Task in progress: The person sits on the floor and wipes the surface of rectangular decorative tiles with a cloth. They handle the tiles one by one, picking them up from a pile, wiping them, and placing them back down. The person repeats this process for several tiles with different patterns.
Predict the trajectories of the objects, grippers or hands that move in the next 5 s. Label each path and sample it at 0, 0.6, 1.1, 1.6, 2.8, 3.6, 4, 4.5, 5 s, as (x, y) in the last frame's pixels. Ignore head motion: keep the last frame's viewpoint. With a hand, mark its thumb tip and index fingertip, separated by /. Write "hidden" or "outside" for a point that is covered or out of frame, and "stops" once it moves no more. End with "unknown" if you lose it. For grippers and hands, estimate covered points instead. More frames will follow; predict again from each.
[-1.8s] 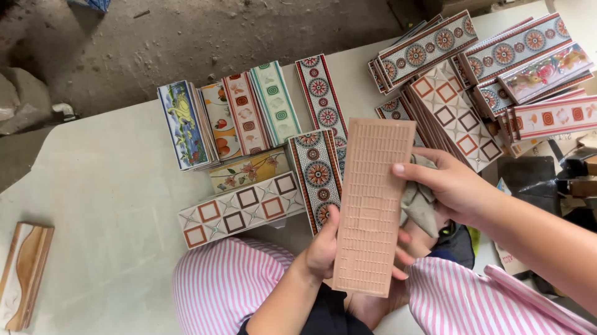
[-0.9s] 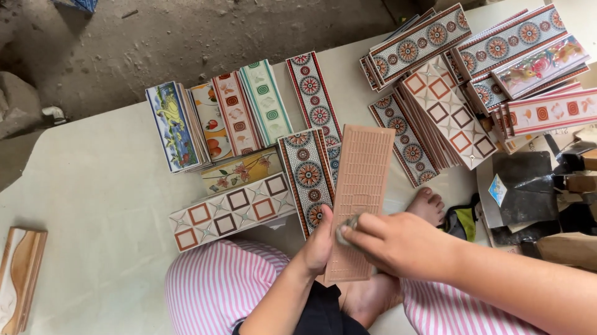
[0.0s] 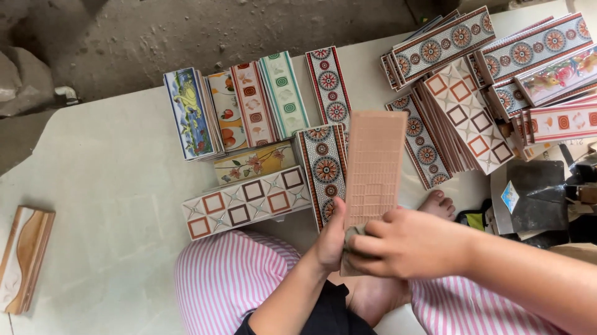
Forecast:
grey-green cloth: (354, 251) (458, 123) (416, 230) (424, 218) (441, 148) (372, 240) (372, 216) (402, 172) (423, 225)
blue medallion tile: (372, 192) (409, 211) (404, 175) (379, 193) (419, 210) (403, 206) (393, 201) (373, 189) (404, 171)
left hand: (335, 194)/(397, 203) (359, 208)/(416, 231) (400, 235)/(380, 180) (336, 201)/(401, 201) (366, 212)/(424, 236) (354, 205)/(392, 208) (347, 203)/(394, 207) (330, 198)/(369, 187) (367, 207)/(373, 164)
right hand: (371, 260)/(354, 256) (466, 117)/(456, 98) (391, 206)/(378, 183) (395, 187)/(381, 171) (427, 150)/(445, 141) (380, 252)/(378, 256) (386, 223)/(383, 220) (390, 173)/(396, 158) (395, 196)/(381, 188)

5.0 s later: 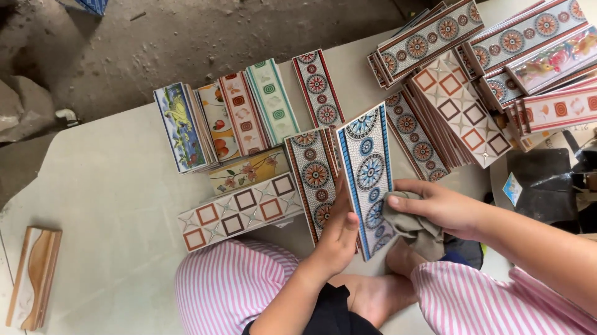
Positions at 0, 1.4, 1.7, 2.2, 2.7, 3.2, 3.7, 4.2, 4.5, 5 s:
grey-green cloth: (414, 226) (381, 222) (380, 224) (378, 188) (401, 176) (403, 167) (407, 162) (401, 243) (342, 218) (353, 164)
orange medallion tile: (415, 138) (415, 138) (415, 138) (415, 138) (409, 127) (405, 129) (390, 136) hidden (201, 301) outside
left hand: (349, 213)/(354, 169) (335, 194)/(345, 185) (334, 193)/(344, 183) (333, 193)/(344, 183) (337, 193)/(348, 184) (339, 192)/(350, 183) (337, 195)/(348, 185) (314, 235)/(358, 183) (298, 202)/(338, 190) (335, 212)/(390, 210)
right hand: (383, 199)/(371, 191) (362, 203)/(371, 196) (362, 205)/(370, 195) (372, 191)/(376, 168) (390, 170)/(414, 142) (389, 164)/(426, 133) (399, 149)/(421, 148) (378, 212)/(388, 185) (342, 230)/(340, 181) (351, 172)/(355, 163)

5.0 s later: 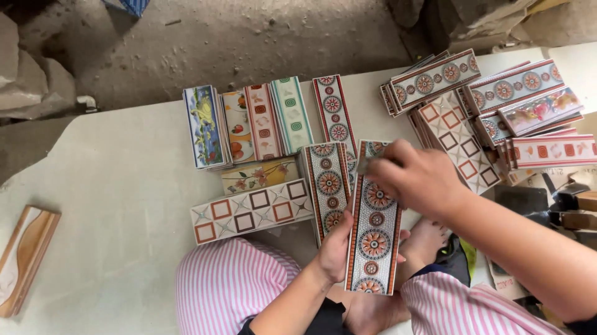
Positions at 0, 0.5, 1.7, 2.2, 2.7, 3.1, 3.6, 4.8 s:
grey-green cloth: (371, 167) (367, 189) (404, 158) (394, 174) (413, 152) (403, 160) (421, 160) (419, 152)
orange medallion tile: (376, 219) (391, 213) (409, 216) (421, 219) (411, 209) (451, 208) (425, 207) (402, 186)
left hand: (348, 211)/(397, 215) (347, 208)/(399, 221) (353, 216)/(393, 210) (357, 220)/(402, 228) (344, 210)/(390, 213) (366, 221)/(389, 197) (350, 212)/(389, 204) (335, 206)/(381, 202)
right hand: (368, 174)/(372, 167) (372, 199)/(377, 193) (404, 165)/(405, 147) (395, 183)/(385, 173) (420, 161)/(413, 144) (406, 169)/(402, 161) (423, 170)/(419, 163) (415, 164)/(408, 157)

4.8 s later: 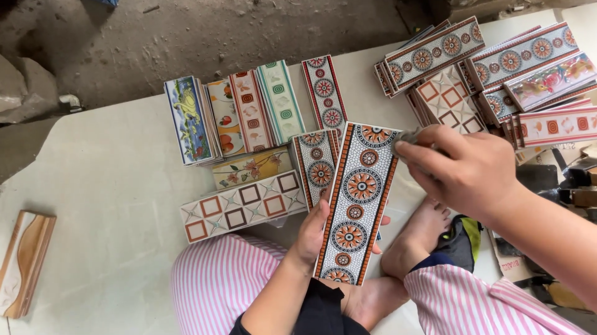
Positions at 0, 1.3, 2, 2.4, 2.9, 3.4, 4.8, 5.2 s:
grey-green cloth: (410, 141) (390, 159) (352, 215) (345, 246) (333, 233) (339, 244) (340, 247) (356, 246)
orange medallion tile: (357, 205) (369, 213) (366, 206) (334, 188) (336, 193) (332, 192) (317, 192) (313, 185)
left hand: (323, 202)/(374, 194) (342, 206)/(375, 183) (330, 200)/(368, 193) (308, 193)/(350, 177) (309, 195)/(356, 185) (297, 192)/(346, 182) (290, 187)/(334, 172) (286, 187)/(332, 166)
right hand: (406, 155)/(399, 147) (384, 166)/(391, 162) (361, 224)/(355, 217) (344, 267)/(340, 265) (340, 235)/(343, 238) (339, 269)/(338, 264) (345, 273)/(342, 269) (366, 259)/(352, 251)

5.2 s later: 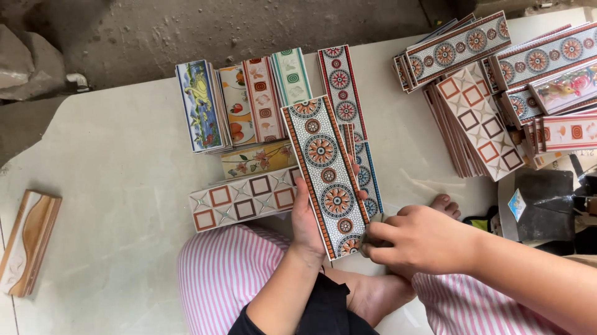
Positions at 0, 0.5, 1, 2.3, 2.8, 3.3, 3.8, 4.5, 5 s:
grey-green cloth: (369, 242) (380, 220) (384, 205) (397, 248) (398, 249) (392, 236) (484, 171) (487, 167) (439, 273)
orange medallion tile: (329, 178) (351, 188) (358, 191) (345, 189) (343, 191) stops
white tile with orange and brown squares: (479, 124) (479, 124) (479, 124) (479, 124) (479, 124) (479, 124) (479, 124) (483, 115) (404, 189)
left hand: (301, 178)/(349, 159) (314, 183)/(368, 170) (331, 194)/(369, 178) (340, 182)/(315, 170) (338, 189)/(311, 162) (339, 191)/(312, 159) (414, 234)/(414, 222) (408, 222)/(416, 204) (379, 232)/(387, 176)
right hand: (380, 256)/(365, 247) (383, 227)/(393, 226) (388, 207)/(392, 208) (379, 214)/(373, 211) (373, 221)/(370, 208) (369, 209)/(365, 189) (472, 155)/(488, 115) (472, 148)/(499, 139) (395, 246)/(400, 174)

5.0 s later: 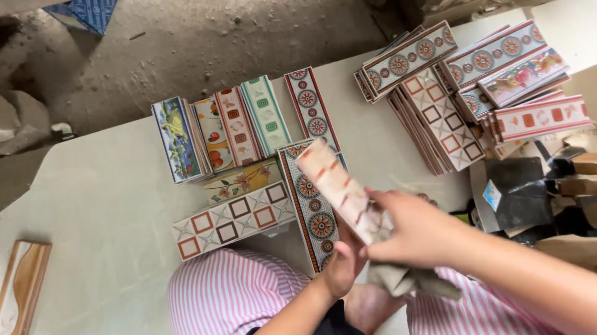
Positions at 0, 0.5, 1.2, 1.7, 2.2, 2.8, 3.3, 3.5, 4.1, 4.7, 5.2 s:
grey-green cloth: (409, 277) (366, 193) (349, 181) (376, 191) (356, 206) (371, 203) (399, 182) (356, 222) hidden hidden hidden
white tile with orange and brown squares: (353, 201) (318, 216) (343, 237) (354, 244) (358, 238) (349, 231) (344, 231) (344, 224) (380, 249) hidden hidden
left hand: (340, 244)/(348, 191) (303, 218)/(360, 198) (333, 240)/(396, 235) (350, 260)/(399, 240) (351, 253)/(386, 251) (334, 244)/(385, 244) (328, 247)/(391, 245) (323, 235)/(381, 252) (345, 241)/(387, 224) outside unknown
right hand: (365, 256)/(365, 187) (356, 203)/(360, 179) (341, 189)/(354, 181) (373, 205)/(374, 185) (356, 217)/(356, 203) (364, 210)/(365, 195) (387, 181)/(391, 161) (362, 234)/(357, 221) (395, 286)/(371, 242) outside unknown

